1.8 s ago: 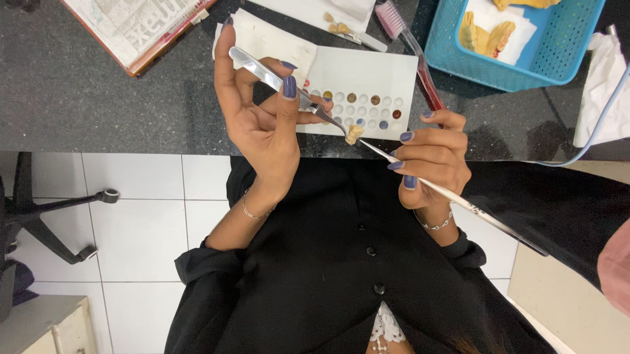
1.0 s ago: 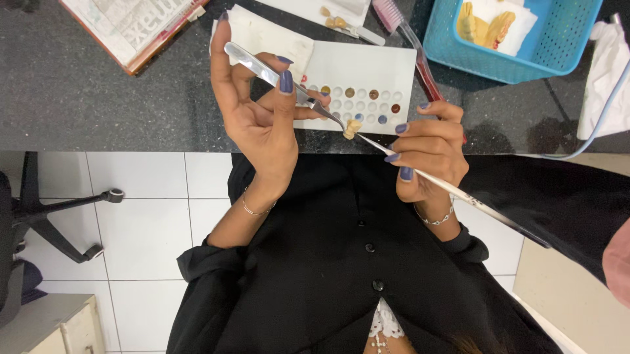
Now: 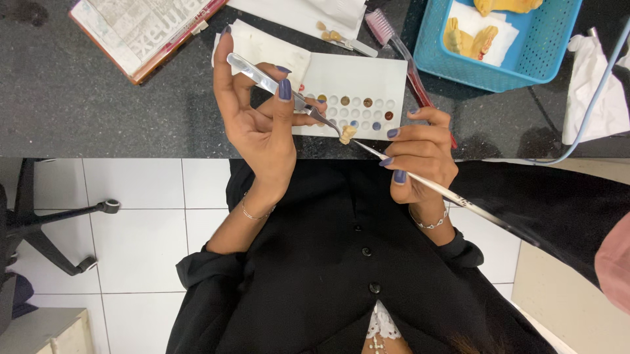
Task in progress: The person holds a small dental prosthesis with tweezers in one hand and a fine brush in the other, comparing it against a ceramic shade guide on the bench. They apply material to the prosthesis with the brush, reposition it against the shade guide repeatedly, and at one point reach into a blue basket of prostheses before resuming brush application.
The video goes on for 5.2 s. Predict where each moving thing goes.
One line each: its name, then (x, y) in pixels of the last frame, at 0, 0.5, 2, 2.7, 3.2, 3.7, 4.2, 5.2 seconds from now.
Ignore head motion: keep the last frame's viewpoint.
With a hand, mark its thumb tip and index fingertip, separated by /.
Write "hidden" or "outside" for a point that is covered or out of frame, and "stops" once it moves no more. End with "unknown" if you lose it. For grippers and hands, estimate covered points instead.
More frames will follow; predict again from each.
metal tweezers: (285, 92) (288, 92) (288, 136) (321, 163) (363, 184) (352, 164) (339, 167) (339, 163)
small tooth-coloured dental bridge: (348, 134) (350, 134) (366, 147) (388, 202) (404, 213) (334, 118) (326, 118) (326, 109)
fine white-handled brush: (445, 193) (451, 191) (474, 174) (397, 152) (394, 169) (450, 129) (495, 119) (466, 127)
left hand: (287, 89)/(226, 51) (290, 88)/(230, 50) (290, 136)/(243, 118) (301, 149)/(290, 141) (345, 179)/(352, 171) (355, 186)/(354, 142) (340, 174)/(349, 154) (341, 168)/(351, 147)
right hand: (398, 163)/(393, 161) (407, 161)/(401, 158) (460, 160)/(461, 148) (371, 161)/(376, 134) (359, 192)/(360, 173) (418, 137)/(425, 122) (427, 119)/(419, 119) (405, 119)/(405, 122)

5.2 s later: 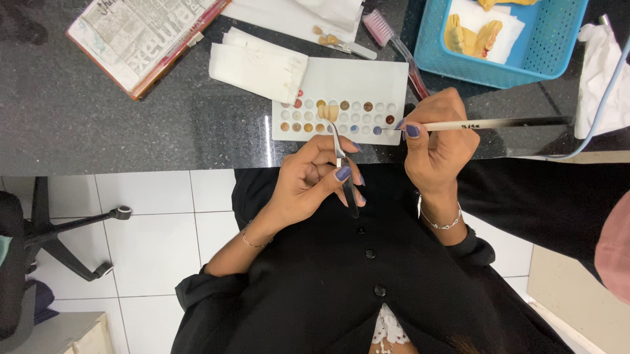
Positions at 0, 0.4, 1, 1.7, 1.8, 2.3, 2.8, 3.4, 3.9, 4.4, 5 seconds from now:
small tooth-coloured dental bridge: (328, 112) (327, 110) (337, 96) (341, 100) (342, 100) (343, 99) (343, 100) (344, 100) (344, 99) (341, 101) (335, 104)
fine white-handled brush: (472, 125) (470, 131) (449, 141) (445, 148) (444, 150) (446, 148) (448, 147) (444, 151) (448, 149) (480, 132) (487, 166)
left hand: (345, 170)/(355, 149) (346, 170)/(349, 134) (336, 159)/(355, 123) (333, 157)/(356, 118) (334, 158)/(357, 119) (334, 158)/(357, 119) (336, 160)/(358, 119) (336, 159)/(358, 120) (335, 158)/(358, 119) (334, 161)/(355, 122) (332, 164)/(353, 127)
right hand: (409, 119)/(409, 121) (405, 123)/(408, 122) (426, 128)/(431, 120) (425, 142)/(424, 131) (423, 140)/(422, 131) (422, 136)/(421, 129) (425, 135)/(423, 129) (423, 137)/(422, 130) (425, 135)/(422, 127) (457, 124)/(466, 118) (442, 161)/(438, 145)

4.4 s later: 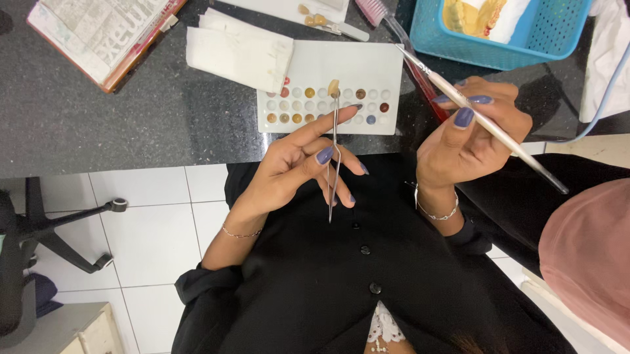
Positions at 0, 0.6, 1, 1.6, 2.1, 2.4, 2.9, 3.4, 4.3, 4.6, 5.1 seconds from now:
fine white-handled brush: (480, 118) (486, 154) (475, 154) (470, 163) (473, 158) (467, 163) (470, 159) (475, 159) (473, 164) (443, 146) (451, 150)
right hand: (456, 110)/(465, 103) (440, 149)/(436, 132) (427, 146)/(426, 127) (419, 148)/(415, 133) (423, 145)/(418, 131) (421, 149)/(415, 132) (416, 147)/(413, 132) (429, 147)/(423, 131) (443, 160)/(442, 137) (428, 152)/(429, 130) (423, 144)/(423, 126)

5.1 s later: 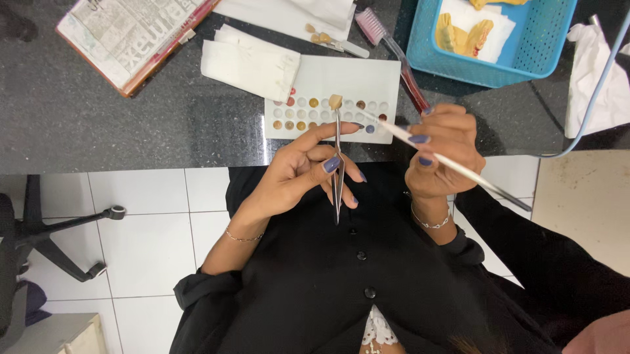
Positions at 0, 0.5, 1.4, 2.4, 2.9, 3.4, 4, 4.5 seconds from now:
metal tweezers: (339, 164) (339, 164) (338, 167) (339, 166) (340, 166) (338, 167) (335, 171) (333, 179)
small tooth-coloured dental bridge: (336, 101) (336, 102) (335, 105) (340, 105) (344, 105) (342, 105) (340, 111) (347, 122)
fine white-handled brush: (445, 160) (445, 160) (438, 160) (439, 161) (444, 160) (452, 164) (459, 148) (475, 155)
left hand: (333, 162)/(353, 126) (334, 161)/(354, 127) (334, 164)/(354, 130) (334, 165)/(354, 125) (335, 165)/(355, 125) (334, 166)/(353, 128) (338, 176)/(353, 135) (341, 192)/(350, 146)
right hand: (419, 154)/(419, 138) (420, 155)/(421, 138) (418, 157)/(417, 140) (422, 156)/(421, 138) (429, 156)/(426, 138) (429, 164)/(425, 146) (451, 150)/(450, 130) (442, 144)/(434, 134)

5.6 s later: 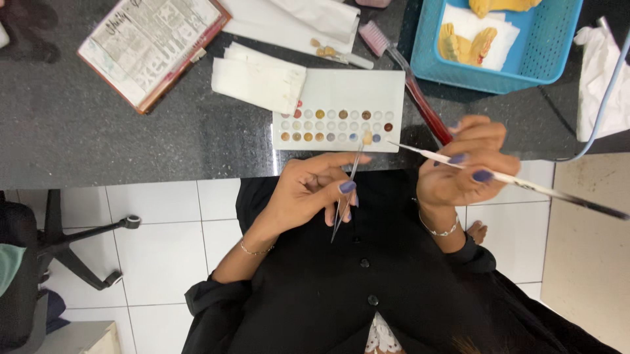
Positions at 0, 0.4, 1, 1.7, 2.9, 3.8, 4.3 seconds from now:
metal tweezers: (348, 189) (358, 192) (360, 190) stops
small tooth-coloured dental bridge: (367, 138) (376, 147) stops
fine white-handled brush: (504, 178) (471, 156) (492, 168) (507, 181) (509, 181) (511, 176) (514, 177)
left hand: (349, 182)/(365, 157) (361, 194)/(367, 167) (363, 194)/(367, 167) stops
right hand: (479, 175)/(471, 155) (464, 172)/(468, 150) (481, 179)/(485, 161) (469, 179)/(462, 159) (463, 178)/(459, 159) (472, 172)/(465, 156) (467, 177)/(464, 157)

